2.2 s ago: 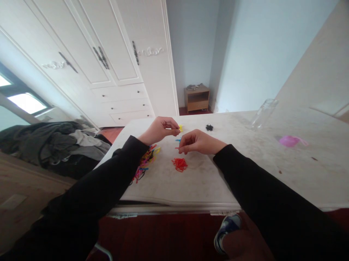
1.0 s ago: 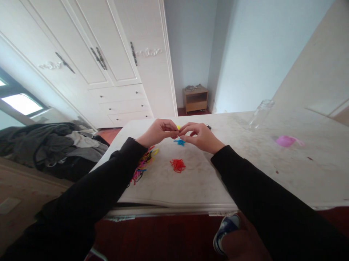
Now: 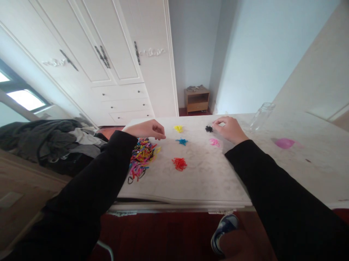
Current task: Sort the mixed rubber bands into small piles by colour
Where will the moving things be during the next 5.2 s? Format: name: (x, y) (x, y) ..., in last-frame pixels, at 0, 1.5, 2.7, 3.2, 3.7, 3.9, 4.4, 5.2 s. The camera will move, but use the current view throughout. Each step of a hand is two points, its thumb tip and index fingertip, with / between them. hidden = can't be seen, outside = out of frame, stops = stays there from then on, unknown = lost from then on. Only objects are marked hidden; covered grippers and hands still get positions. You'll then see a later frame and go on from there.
yellow rubber band: hidden hidden (157, 149) (158, 149) (159, 144) (162, 143) (173, 133) hidden
left hand: (165, 139)/(162, 140) (160, 150)/(164, 145) (156, 143)/(159, 142) (158, 150)/(158, 147) (163, 146)/(163, 145) (166, 143)/(164, 144) (172, 135)/(171, 134) (176, 133)/(176, 126)

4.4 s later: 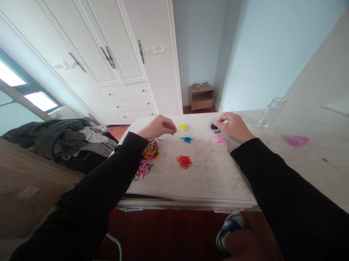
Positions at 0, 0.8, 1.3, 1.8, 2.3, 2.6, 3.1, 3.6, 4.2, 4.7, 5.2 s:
red rubber band: hidden hidden hidden hidden hidden hidden hidden hidden (172, 137) (181, 152) (185, 148)
black rubber band: hidden hidden hidden hidden hidden hidden hidden hidden (168, 139) (175, 150) (178, 150)
left hand: (176, 133)/(176, 132) (181, 131)/(181, 124) (166, 134)/(165, 133) (167, 142)/(167, 142) (182, 148)/(183, 146) (162, 143)/(164, 139) (155, 144)/(165, 141) (162, 144)/(167, 138) (174, 140)/(175, 132) (183, 153)/(185, 144) (187, 151)/(186, 143)
right hand: (216, 123)/(217, 127) (215, 123)/(216, 127) (216, 123)/(216, 127) (215, 123)/(216, 127) (215, 123)/(216, 127) (215, 123)/(215, 127) (214, 124)/(215, 127) (214, 124)/(214, 128) (214, 125)/(214, 128) (213, 125)/(214, 129) (210, 126)/(210, 130)

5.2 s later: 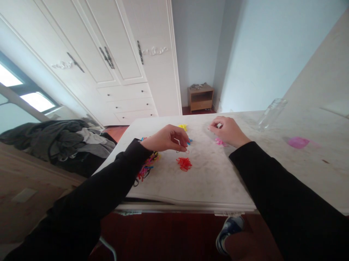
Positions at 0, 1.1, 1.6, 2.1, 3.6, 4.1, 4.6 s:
red rubber band: (185, 150) (188, 144) (187, 155) hidden hidden hidden hidden
black rubber band: (178, 152) (180, 144) (180, 142) (184, 143) hidden hidden hidden
left hand: (187, 153)/(186, 145) (187, 143)/(183, 135) (188, 139)/(183, 133) (192, 140)/(185, 135) (158, 150)/(164, 145) (165, 144)/(169, 141) (174, 143)/(174, 138)
right hand: (209, 127)/(210, 131) (190, 146)/(191, 148) (186, 155)/(188, 154) (184, 145)/(189, 149) (221, 127)/(221, 129) stops

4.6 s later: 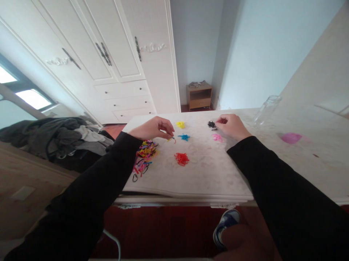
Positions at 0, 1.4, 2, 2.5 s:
tangled yellow and reddish rubber bands: (173, 138) (182, 135) stops
left hand: (172, 139)/(172, 134) (182, 137)/(180, 134) stops
right hand: (217, 125)/(217, 126) (185, 140)/(185, 140) (185, 137)/(187, 140) (184, 134)/(188, 137)

